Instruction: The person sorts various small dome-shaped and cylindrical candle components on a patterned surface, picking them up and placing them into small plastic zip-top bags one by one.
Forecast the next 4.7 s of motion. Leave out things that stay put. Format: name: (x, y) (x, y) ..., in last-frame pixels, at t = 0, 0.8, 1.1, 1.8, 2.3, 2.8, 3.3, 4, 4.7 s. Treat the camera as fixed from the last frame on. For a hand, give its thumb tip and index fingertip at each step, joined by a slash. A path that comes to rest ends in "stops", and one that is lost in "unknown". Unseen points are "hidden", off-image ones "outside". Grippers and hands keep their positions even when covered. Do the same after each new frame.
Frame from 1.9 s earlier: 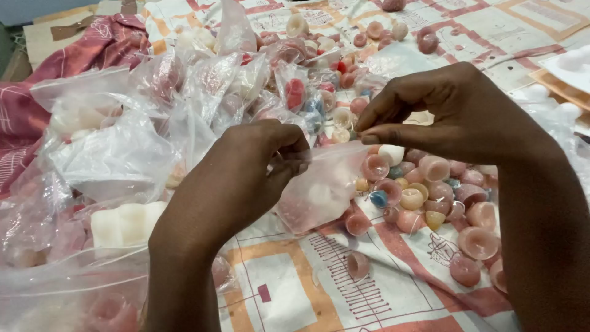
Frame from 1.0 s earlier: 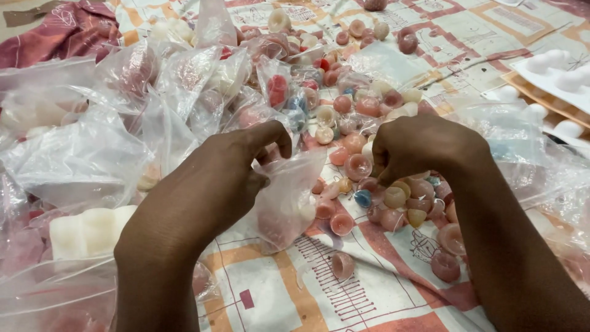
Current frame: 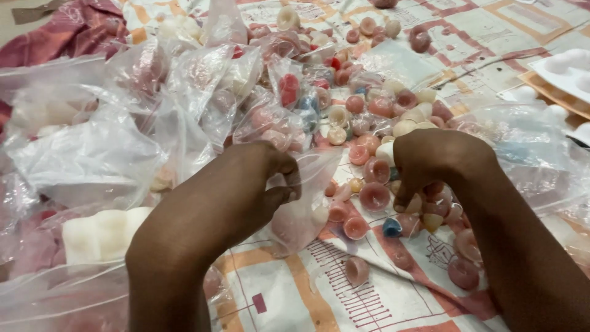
clear zip bag with cream and mauve candles: (304, 203) (302, 217) (302, 212) (316, 194) (102, 209) (19, 273) hidden hidden (55, 279)
small cream cup candle: hidden (327, 156) (321, 169) (306, 199) (109, 225) hidden hidden hidden hidden
clear zip bag with white and pink candles: hidden hidden hidden hidden (248, 195) (248, 195) (248, 195) (289, 170) (263, 200)
off-white dome candle: hidden hidden hidden hidden (258, 207) (258, 207) (258, 207) (264, 208) (271, 209)
left hand: (286, 193)/(288, 198) (302, 214)/(310, 197) (291, 208)/(299, 199) (283, 192)/(280, 164) (15, 185)/(33, 178) outside (29, 201)/outside (282, 161)/(281, 147) (247, 173)/(245, 147)
right hand: (403, 200)/(403, 187) (353, 188)/(347, 160) (339, 181)/(320, 166) (344, 164)/(337, 148) (321, 207)/(295, 155) (161, 317)/(102, 254) outside (396, 153)/(390, 138) (297, 205)/(298, 183)

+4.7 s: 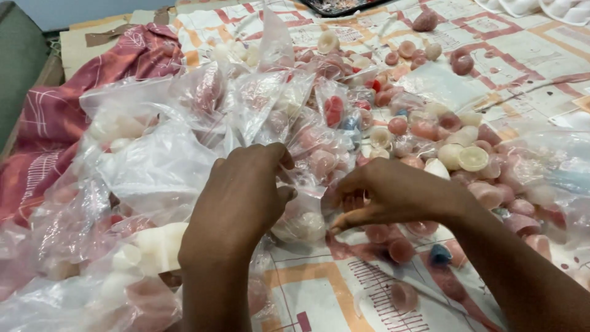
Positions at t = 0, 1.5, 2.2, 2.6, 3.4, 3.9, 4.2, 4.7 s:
clear zip bag with cream and mauve candles: (115, 286) (107, 320) (211, 263) (264, 284) (307, 278) (325, 275) (315, 269) (312, 268)
small cream cup candle: hidden hidden (203, 318) outside hidden hidden hidden hidden
clear zip bag with white and pink candles: (301, 217) (284, 223) hidden hidden hidden hidden hidden hidden
red-striped zip bag with peach and pink candles: hidden hidden hidden outside (263, 313) (258, 287) (252, 291) (246, 285)
left hand: (289, 190)/(287, 165) outside outside/(86, 307) outside outside outside outside outside
right hand: (334, 223)/(333, 201) (290, 315)/(273, 276) (242, 241)/(251, 227) (288, 235)/(292, 212) (279, 279)/(274, 266) (291, 259)/(279, 242) (283, 260)/(279, 243) (276, 262)/(274, 246)

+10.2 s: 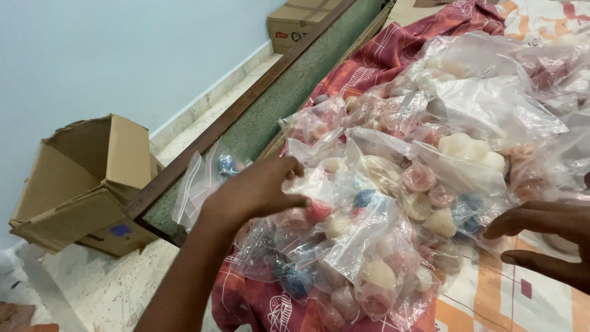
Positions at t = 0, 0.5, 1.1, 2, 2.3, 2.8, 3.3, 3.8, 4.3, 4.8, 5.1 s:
clear zip bag with white and pink candles: hidden hidden hidden hidden hidden hidden (582, 220) outside outside outside outside
clear zip bag with red, white and pink candles: (309, 203) (305, 216) (253, 160) (254, 154) (252, 239) (250, 269) hidden hidden hidden hidden hidden
pink dome candle: hidden hidden hidden hidden hidden hidden (571, 218) outside outside outside outside
off-white dome candle: hidden hidden hidden hidden hidden hidden outside (585, 246) outside outside outside
left hand: (305, 200)/(293, 173) (314, 221)/(295, 192) (252, 112)/(250, 113) (251, 114)/(256, 117) (260, 192)/(268, 190) (292, 223)/(297, 193) (568, 305)/(589, 291) (579, 219)/(578, 199) outside outside outside
right hand: (526, 253)/(513, 229) (497, 264)/(483, 237) (501, 266)/(489, 242) unknown

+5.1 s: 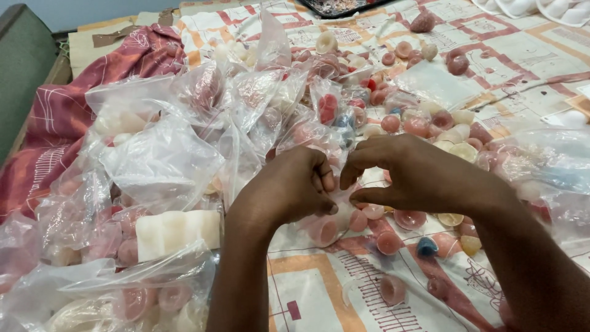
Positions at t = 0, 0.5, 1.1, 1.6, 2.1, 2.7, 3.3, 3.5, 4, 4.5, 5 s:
clear zip bag with white and pink candles: (330, 217) (326, 215) (326, 205) (326, 219) (346, 173) (356, 166) (384, 159) (360, 142) (333, 177) (340, 166) (346, 193)
pink dome candle: (324, 231) (325, 231) (316, 222) (334, 193) (354, 160) (411, 190) (354, 262) stops
off-white dome candle: (342, 215) (340, 216) (338, 216) (339, 204) (340, 191) (322, 177) (362, 160) (334, 150) (368, 226) stops
cream dome candle: hidden hidden hidden hidden (315, 186) (328, 152) (387, 223) (387, 223) hidden hidden hidden
left hand: (327, 213)/(322, 193) (336, 211)/(328, 187) (315, 176)/(309, 166) (336, 178)/(334, 167) (333, 226)/(333, 152) (340, 196)/(329, 170) (372, 181)/(350, 138) (358, 167)/(328, 106) (361, 227)/(325, 127) (363, 207)/(340, 117) (341, 204)/(354, 144)
right hand: (353, 204)/(341, 181) (351, 210)/(347, 201) (362, 227)/(366, 217) (353, 220)/(348, 208) (372, 178)/(356, 160) (418, 208)/(408, 182) (410, 192)/(402, 171) (399, 174)/(402, 165) (370, 178)/(331, 143) (372, 180)/(336, 124) (401, 179)/(392, 170)

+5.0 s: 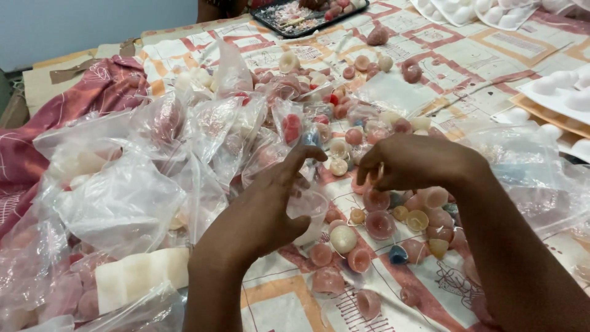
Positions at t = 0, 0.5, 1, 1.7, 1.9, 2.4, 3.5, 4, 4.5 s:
clear zip bag with white and pink candles: (309, 212) (309, 221) (300, 219) (302, 217) (301, 216) (298, 214) (298, 218) (305, 217) (307, 210)
small coral cup candle: (361, 183) (357, 183) (298, 217) (297, 229) (293, 226) (290, 225) hidden hidden hidden
left hand: (308, 221)/(316, 159) (311, 207)/(307, 208) (286, 217)/(304, 189) (279, 213)/(309, 187) (279, 214)/(305, 183) (272, 215)/(302, 184) (279, 216)/(308, 180) (286, 213)/(316, 181) (288, 204)/(316, 178)
right hand: (369, 188)/(360, 180) (351, 192)/(353, 182) (322, 218)/(311, 201) (339, 232)/(328, 232) (343, 227)/(319, 234) (351, 234)/(337, 210) (378, 166)/(373, 154) (347, 191)/(331, 169) (342, 181)/(340, 169)

